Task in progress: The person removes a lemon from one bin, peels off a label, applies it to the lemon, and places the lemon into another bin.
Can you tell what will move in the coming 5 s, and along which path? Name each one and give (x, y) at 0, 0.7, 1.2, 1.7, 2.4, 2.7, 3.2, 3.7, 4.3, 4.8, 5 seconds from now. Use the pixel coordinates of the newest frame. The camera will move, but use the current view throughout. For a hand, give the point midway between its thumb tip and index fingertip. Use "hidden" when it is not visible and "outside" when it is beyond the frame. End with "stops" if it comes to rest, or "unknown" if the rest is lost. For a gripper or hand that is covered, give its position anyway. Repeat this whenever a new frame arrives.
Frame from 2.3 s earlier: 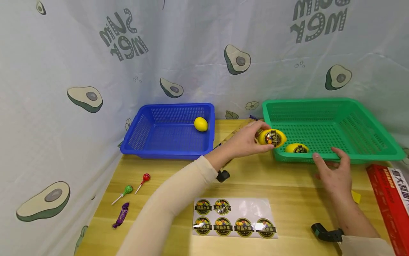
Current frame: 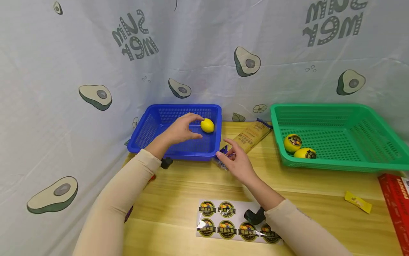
yellow lemon: (207, 126) (208, 125) (209, 126) (208, 125) (192, 122) (183, 139) (206, 178) (242, 178) stops
left hand: (211, 129) (217, 123) (218, 126) (217, 126) (206, 124) (195, 138) (218, 180) (254, 180) (244, 181) (234, 213) (234, 212)
right hand: (229, 147) (219, 145) (219, 145) (219, 145) (219, 145) (219, 145) (234, 147) (266, 186) (254, 211) (251, 210) (246, 207)

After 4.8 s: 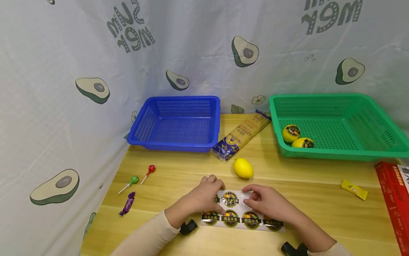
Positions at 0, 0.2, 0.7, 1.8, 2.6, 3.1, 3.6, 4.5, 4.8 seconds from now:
yellow lemon: (243, 169) (243, 169) (243, 169) (243, 169) (243, 169) (243, 169) (244, 170) (251, 159) (250, 164)
round black and gold sticker: (229, 199) (229, 199) (231, 198) (238, 185) (243, 165) (242, 165) (242, 166) (255, 161) (250, 166)
left hand: (233, 203) (234, 202) (234, 201) (239, 188) (247, 173) (246, 172) (246, 172) (253, 160) (253, 162)
right hand: (250, 199) (245, 197) (243, 195) (253, 187) (256, 161) (256, 161) (256, 163) (253, 156) (256, 156)

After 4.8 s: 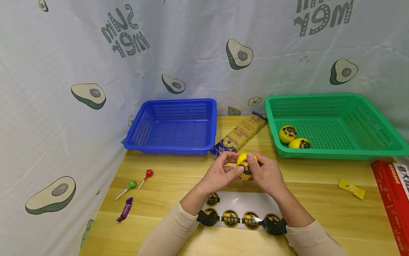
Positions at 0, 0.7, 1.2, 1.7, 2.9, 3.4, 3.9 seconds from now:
yellow lemon: (247, 166) (235, 170) (239, 172) (242, 165) (243, 166) (246, 159) (284, 118)
round black and gold sticker: (246, 168) (235, 175) (239, 176) (243, 165) (243, 166) (247, 159) (288, 118)
left hand: (250, 163) (251, 174) (244, 166) (250, 167) (252, 167) (257, 159) (294, 119)
right hand: (253, 157) (252, 160) (254, 159) (255, 156) (334, 146) (348, 145) (347, 147)

